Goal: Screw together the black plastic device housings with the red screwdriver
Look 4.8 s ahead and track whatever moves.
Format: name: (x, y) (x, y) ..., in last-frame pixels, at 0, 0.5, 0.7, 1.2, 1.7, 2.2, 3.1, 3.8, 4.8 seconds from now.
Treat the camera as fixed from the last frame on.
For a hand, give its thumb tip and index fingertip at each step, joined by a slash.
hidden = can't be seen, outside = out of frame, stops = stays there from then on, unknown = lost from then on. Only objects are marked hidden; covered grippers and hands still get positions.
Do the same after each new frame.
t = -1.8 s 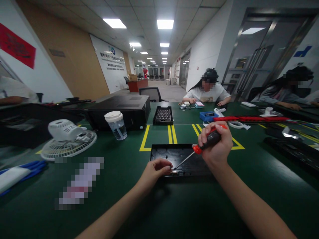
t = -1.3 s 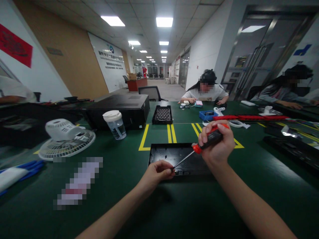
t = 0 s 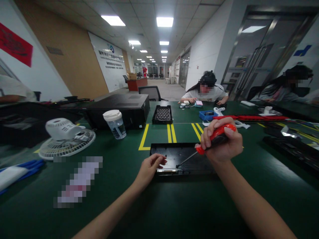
red and black screwdriver: (205, 146) (194, 146) (191, 147) (190, 149) (188, 149) (188, 149) (187, 150) (184, 151) (180, 152)
left hand: (163, 158)/(166, 159) (154, 157)/(154, 149) (152, 157)/(154, 149) (151, 157)/(155, 152) stops
right hand: (227, 128)/(223, 129) (199, 131)/(198, 132) (196, 133)/(195, 134) (193, 134)/(193, 135) (191, 135)/(190, 136) (191, 135)/(191, 135) (188, 137)/(188, 138) (184, 137)/(184, 137) (180, 142)/(177, 140)

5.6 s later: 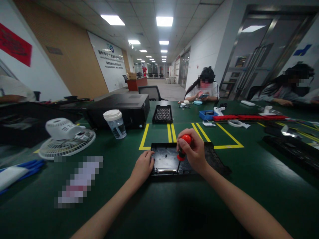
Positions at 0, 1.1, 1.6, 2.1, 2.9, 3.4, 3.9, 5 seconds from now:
right hand: (180, 140)/(180, 139) (180, 137)/(181, 141) (190, 133)/(180, 139) (187, 134)/(177, 139) (184, 136)/(178, 140) (183, 135)/(182, 141) (180, 135)/(186, 141) (181, 134)/(186, 140)

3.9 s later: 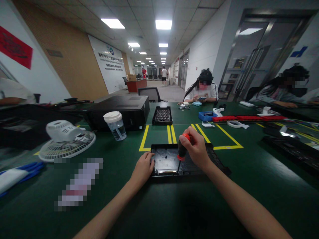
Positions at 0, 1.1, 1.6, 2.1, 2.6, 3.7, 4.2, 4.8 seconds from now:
right hand: (180, 137)/(186, 142) (180, 135)/(186, 141) (177, 138)/(172, 136) (176, 138)/(180, 138) (187, 130)/(179, 136) (183, 133)/(179, 138) (183, 134)/(180, 136) (181, 134)/(179, 135)

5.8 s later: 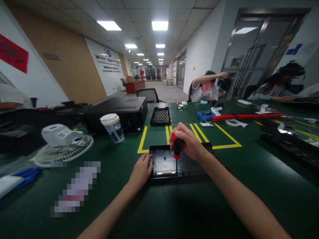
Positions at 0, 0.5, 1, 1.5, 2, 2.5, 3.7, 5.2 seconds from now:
right hand: (175, 132)/(178, 135) (176, 130)/(179, 134) (176, 130)/(179, 134) (176, 130)/(179, 134) (176, 131)/(181, 136) (175, 132)/(182, 137) (173, 138)/(171, 138) (182, 136)/(177, 143)

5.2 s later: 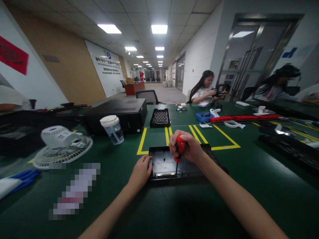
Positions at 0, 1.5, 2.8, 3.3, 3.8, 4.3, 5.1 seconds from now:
right hand: (181, 137)/(176, 144) (175, 140)/(176, 142) (173, 135)/(179, 140) (174, 136)/(181, 143) (174, 136)/(182, 145) (173, 138)/(183, 147) (169, 143)/(166, 143)

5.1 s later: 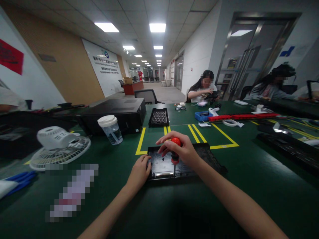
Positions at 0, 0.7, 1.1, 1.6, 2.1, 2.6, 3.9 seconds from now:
right hand: (166, 142)/(164, 143) (178, 138)/(173, 148) (176, 135)/(172, 143) (176, 135)/(173, 141) (176, 134)/(173, 140) (176, 135)/(175, 139) (174, 135)/(179, 138)

